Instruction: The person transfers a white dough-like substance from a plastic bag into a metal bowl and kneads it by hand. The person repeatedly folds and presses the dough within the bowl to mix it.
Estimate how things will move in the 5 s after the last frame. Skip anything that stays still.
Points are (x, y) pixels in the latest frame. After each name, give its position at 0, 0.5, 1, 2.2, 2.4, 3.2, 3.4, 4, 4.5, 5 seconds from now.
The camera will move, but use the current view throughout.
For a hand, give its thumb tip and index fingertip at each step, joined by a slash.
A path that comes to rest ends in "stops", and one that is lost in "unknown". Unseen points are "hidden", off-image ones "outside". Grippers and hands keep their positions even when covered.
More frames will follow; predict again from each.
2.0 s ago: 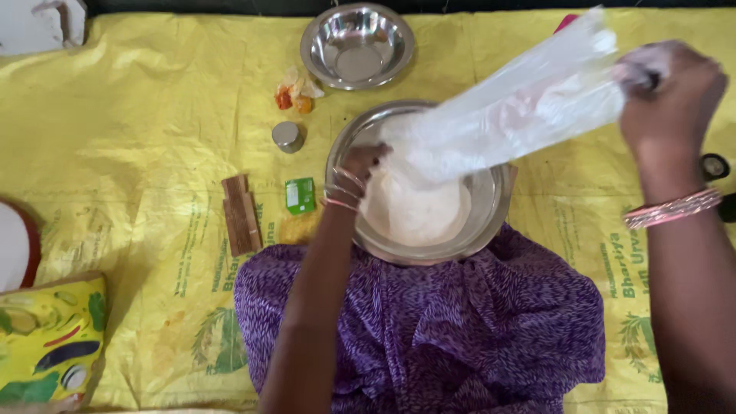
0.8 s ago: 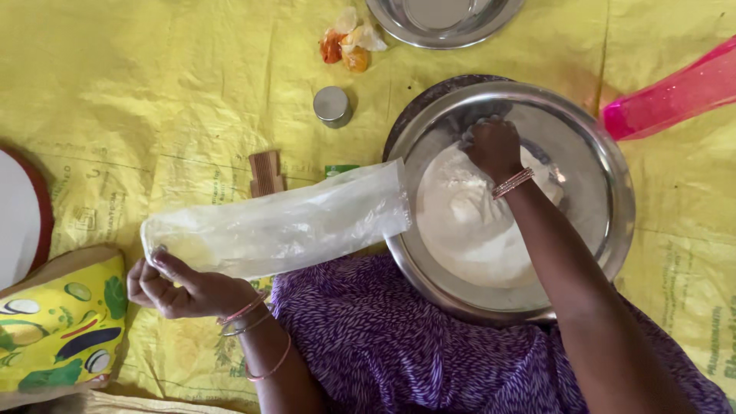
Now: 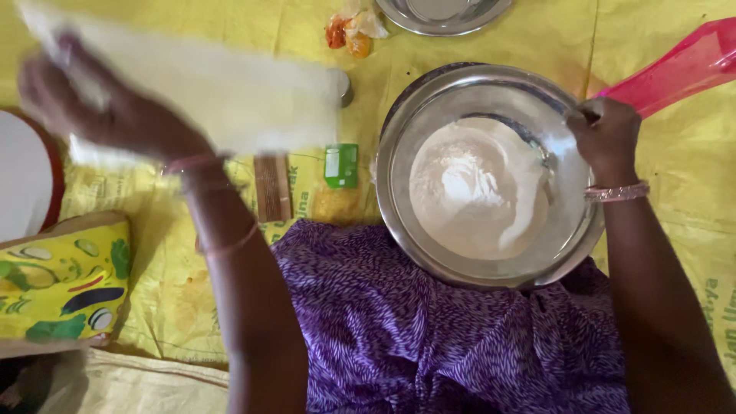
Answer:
clear plastic bag: (195, 94) (335, 76) (344, 140) (357, 127) stops
left hand: (71, 48)/(73, 48) (342, 144)/(338, 141) (365, 194)/(361, 194) (401, 187)/(382, 190) (400, 186)/(381, 189) (400, 189)/(385, 188) (400, 191)/(385, 189) (401, 189)/(385, 187) (402, 190)/(387, 188) (399, 195)/(385, 190)
right hand: (570, 115)/(575, 114) (524, 153)/(531, 145) (497, 157)/(504, 151) (476, 242)/(460, 213) (515, 206)/(507, 195) (485, 249)/(478, 240) (438, 211)/(435, 203) (457, 183)/(473, 170) (531, 176)/(535, 161) (555, 133)/(548, 131)

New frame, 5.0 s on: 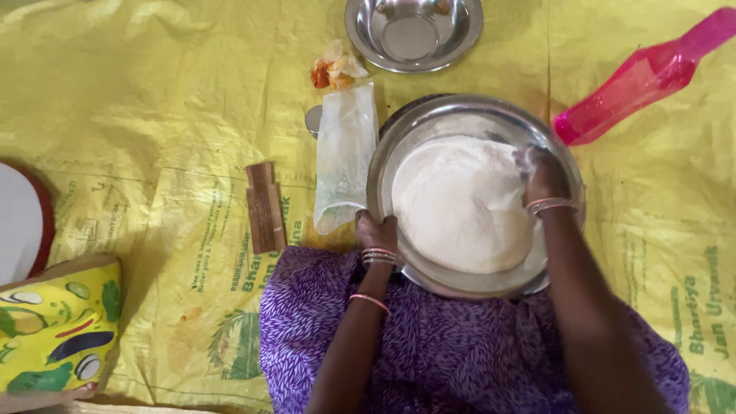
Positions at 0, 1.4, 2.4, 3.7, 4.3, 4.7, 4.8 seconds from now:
white flour mixture: (463, 204) (464, 214) (478, 214) (477, 194) stops
left hand: (387, 219)/(374, 216) (392, 221)/(378, 219) (393, 220)/(379, 218) (390, 196)/(376, 202) stops
right hand: (523, 154)/(517, 153) (429, 178)/(427, 178) (425, 221)/(423, 207) (402, 179)/(404, 168) (481, 178)/(484, 182) (434, 234)/(436, 214) (469, 237)/(470, 222)

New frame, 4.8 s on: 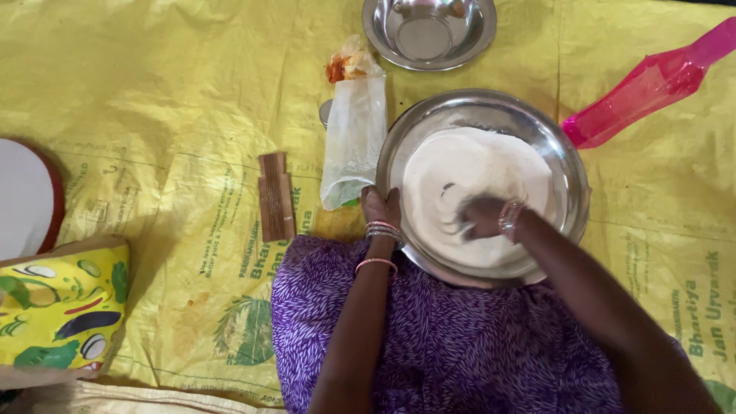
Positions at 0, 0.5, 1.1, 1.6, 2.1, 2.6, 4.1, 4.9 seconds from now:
white flour mixture: (477, 191) (480, 190) (479, 192) (479, 192) (480, 198) (478, 199) (469, 201) (464, 197)
right hand: (468, 235)/(470, 220) (437, 241)/(432, 233) (419, 181)/(417, 170) (474, 175)/(486, 169) (443, 182)/(445, 167) (491, 171)/(492, 162) (522, 185)/(532, 169) (492, 192)/(498, 189)

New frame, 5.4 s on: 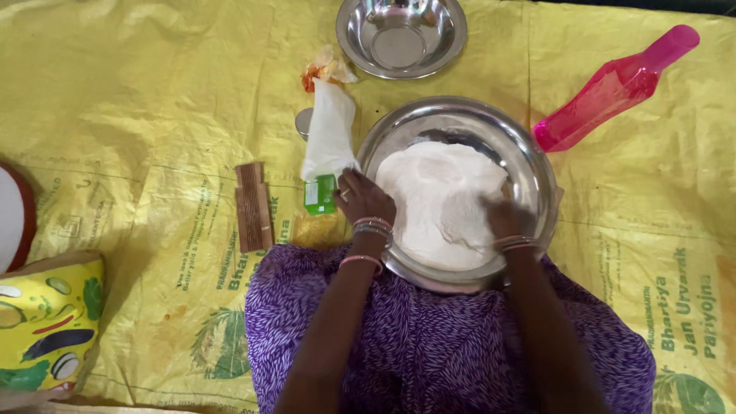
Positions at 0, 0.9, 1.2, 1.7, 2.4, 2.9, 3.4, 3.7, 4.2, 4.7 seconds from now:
right hand: (472, 201)/(480, 205) (475, 188)/(468, 191) (453, 225)/(462, 218) (457, 238)/(470, 239) (442, 220)/(457, 230) (485, 190)/(497, 192) (491, 150)/(494, 157) (467, 191)/(474, 189) (491, 201)/(493, 191) (434, 197)/(439, 187)

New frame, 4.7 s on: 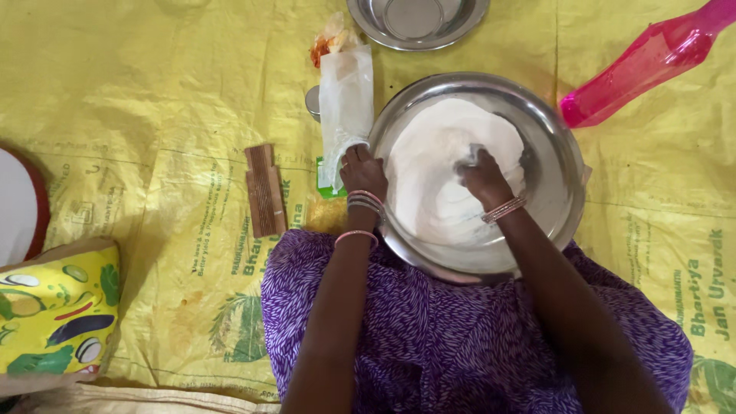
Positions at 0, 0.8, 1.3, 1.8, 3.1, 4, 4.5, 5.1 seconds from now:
white flour mixture: (454, 169) (462, 171) (462, 177) (464, 175) (460, 178) (464, 186) (470, 186) (472, 187)
right hand: (452, 173)/(457, 162) (445, 192)/(441, 189) (502, 179)/(503, 174) (509, 164)/(505, 146) (460, 205)/(451, 188) (487, 183)/(480, 182) (436, 215)/(432, 201) (416, 174)/(417, 161)

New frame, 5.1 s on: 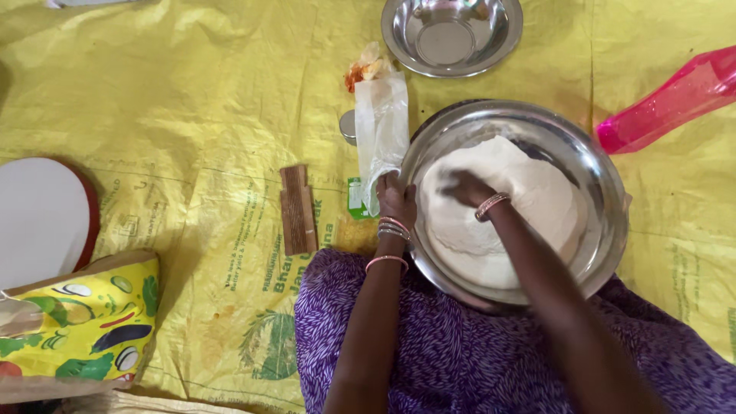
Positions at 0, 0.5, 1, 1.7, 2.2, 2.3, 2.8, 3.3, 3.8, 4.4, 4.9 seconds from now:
right hand: (442, 197)/(443, 184) (514, 149)/(510, 144) (481, 229)/(478, 221) (472, 191)/(468, 176) (478, 271)/(469, 258) (457, 247)/(453, 233) (543, 211)/(532, 216) (468, 266)/(462, 245) (526, 204)/(524, 195) (552, 168)/(519, 169) (546, 199)/(529, 208)

